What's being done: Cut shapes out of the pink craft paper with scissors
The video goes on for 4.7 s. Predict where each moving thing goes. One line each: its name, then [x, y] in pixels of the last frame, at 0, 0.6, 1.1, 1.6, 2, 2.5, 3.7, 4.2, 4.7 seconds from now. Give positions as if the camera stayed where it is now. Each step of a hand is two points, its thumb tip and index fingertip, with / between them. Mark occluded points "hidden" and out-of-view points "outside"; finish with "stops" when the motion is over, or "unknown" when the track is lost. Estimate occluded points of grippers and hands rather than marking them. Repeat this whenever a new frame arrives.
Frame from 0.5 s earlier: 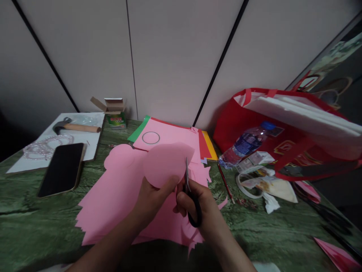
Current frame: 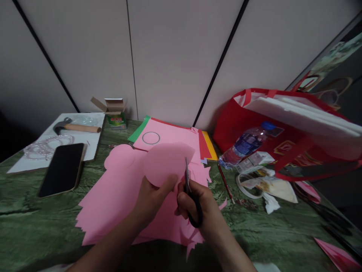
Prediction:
left hand: [175, 176]/[175, 190] [177, 176]/[176, 195] [177, 178]/[176, 186] [178, 178]/[176, 185] [178, 179]/[178, 196] [178, 179]/[179, 199] [173, 174]/[170, 188] [175, 176]/[175, 188] [177, 178]/[177, 182]
right hand: [174, 193]/[179, 199] [166, 200]/[175, 198] [166, 205]/[176, 197] [167, 202]/[178, 198] [165, 199]/[178, 197] [167, 197]/[179, 199] [170, 195]/[178, 201] [165, 199]/[174, 197] [166, 202]/[176, 195]

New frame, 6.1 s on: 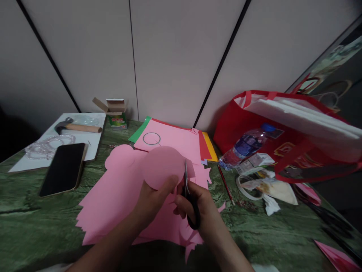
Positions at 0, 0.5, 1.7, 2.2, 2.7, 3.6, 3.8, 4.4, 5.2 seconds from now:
black-handled scissors: [187, 193] [187, 193] [187, 195] [188, 194] [188, 194] [188, 193] [188, 193] [192, 190] [201, 179]
pink paper circle: [163, 167] [163, 166] [164, 169] [164, 169] [164, 169] [164, 168] [163, 167] [164, 164] [151, 155]
pink paper sheet with curved cutouts: [177, 219] [177, 219] [177, 219] [177, 219] [177, 219] [177, 219] [177, 219] [177, 219] [181, 189]
left hand: [175, 177]/[174, 189] [173, 175]/[169, 190] [178, 181]/[176, 186] [178, 179]/[178, 182] [178, 179]/[178, 192] [174, 176]/[171, 190] [174, 176]/[171, 190] [175, 174]/[174, 184] [164, 161]/[163, 166]
right hand: [170, 195]/[179, 200] [170, 196]/[179, 200] [166, 208]/[177, 197] [166, 203]/[177, 198] [171, 197]/[179, 199] [170, 197]/[179, 200] [170, 196]/[178, 200] [176, 189]/[184, 198] [189, 172]/[189, 170]

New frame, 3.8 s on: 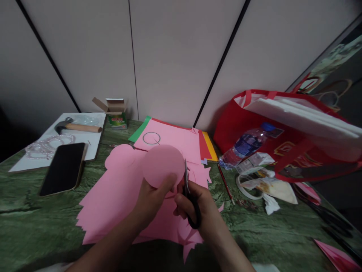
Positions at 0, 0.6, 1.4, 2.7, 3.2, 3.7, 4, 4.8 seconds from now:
black-handled scissors: [188, 193] [191, 190] [201, 178] [200, 177] [208, 179] [210, 182] [200, 181] [201, 175]
pink paper circle: [163, 166] [164, 163] [153, 154] [112, 159] stops
pink paper sheet with curved cutouts: [178, 219] [178, 219] [181, 188] [192, 163] [196, 161] [194, 163] [188, 166] [177, 163]
left hand: [174, 175]/[171, 189] [175, 173]/[174, 184] [163, 161]/[163, 165] [165, 163]/[170, 168] [168, 165]/[169, 167] [177, 171]/[181, 175] [184, 178]/[187, 184] [174, 188]/[172, 180]
right hand: [170, 196]/[178, 199] [176, 189]/[183, 197] [189, 171]/[189, 169] [192, 171]/[192, 172] [203, 170]/[207, 172] [206, 173]/[210, 175] [196, 172]/[198, 174] [197, 165]/[196, 164]

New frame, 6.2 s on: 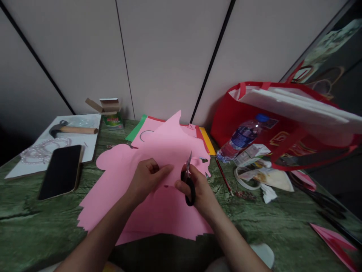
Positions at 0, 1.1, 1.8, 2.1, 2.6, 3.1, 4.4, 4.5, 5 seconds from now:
black-handled scissors: [188, 178] [194, 175] [198, 176] stops
pink paper sheet with curved cutouts: [173, 150] [177, 150] [179, 149] [179, 149] [179, 152] [180, 151] stops
left hand: [172, 166]/[159, 176] [179, 171]/[163, 181] [180, 173]/[168, 184] [180, 174]/[167, 184] [180, 174]/[168, 183] [180, 173]/[169, 182] stops
right hand: [172, 184]/[181, 176] [181, 174]/[189, 180] [182, 175]/[192, 181] [180, 175]/[194, 182] [181, 176]/[192, 181] [182, 176]/[192, 182] [185, 177]/[192, 183] stops

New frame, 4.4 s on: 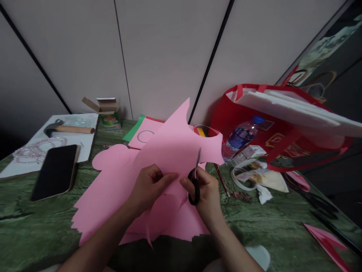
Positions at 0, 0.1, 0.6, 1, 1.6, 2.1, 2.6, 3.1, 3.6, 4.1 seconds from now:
left hand: [176, 173]/[163, 182] [176, 173]/[163, 182] [175, 172]/[165, 181] [172, 172]/[164, 180] [172, 172]/[162, 181] [171, 172]/[163, 180] stops

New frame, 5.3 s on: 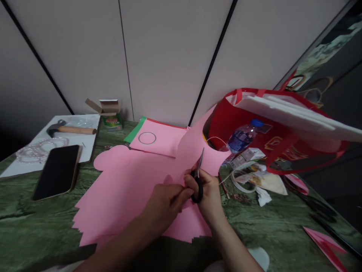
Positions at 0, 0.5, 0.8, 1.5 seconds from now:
black-handled scissors: [197, 177] [193, 182] [185, 187] [183, 185]
pink paper sheet with curved cutouts: [192, 153] [191, 149] [183, 149] [164, 159]
left hand: [192, 191]/[189, 211] [165, 162]/[183, 167] [157, 156]/[163, 168] [167, 169]/[168, 174]
right hand: [183, 175]/[185, 181] [177, 184]/[180, 187] [169, 191]/[172, 191] [167, 188]/[171, 184]

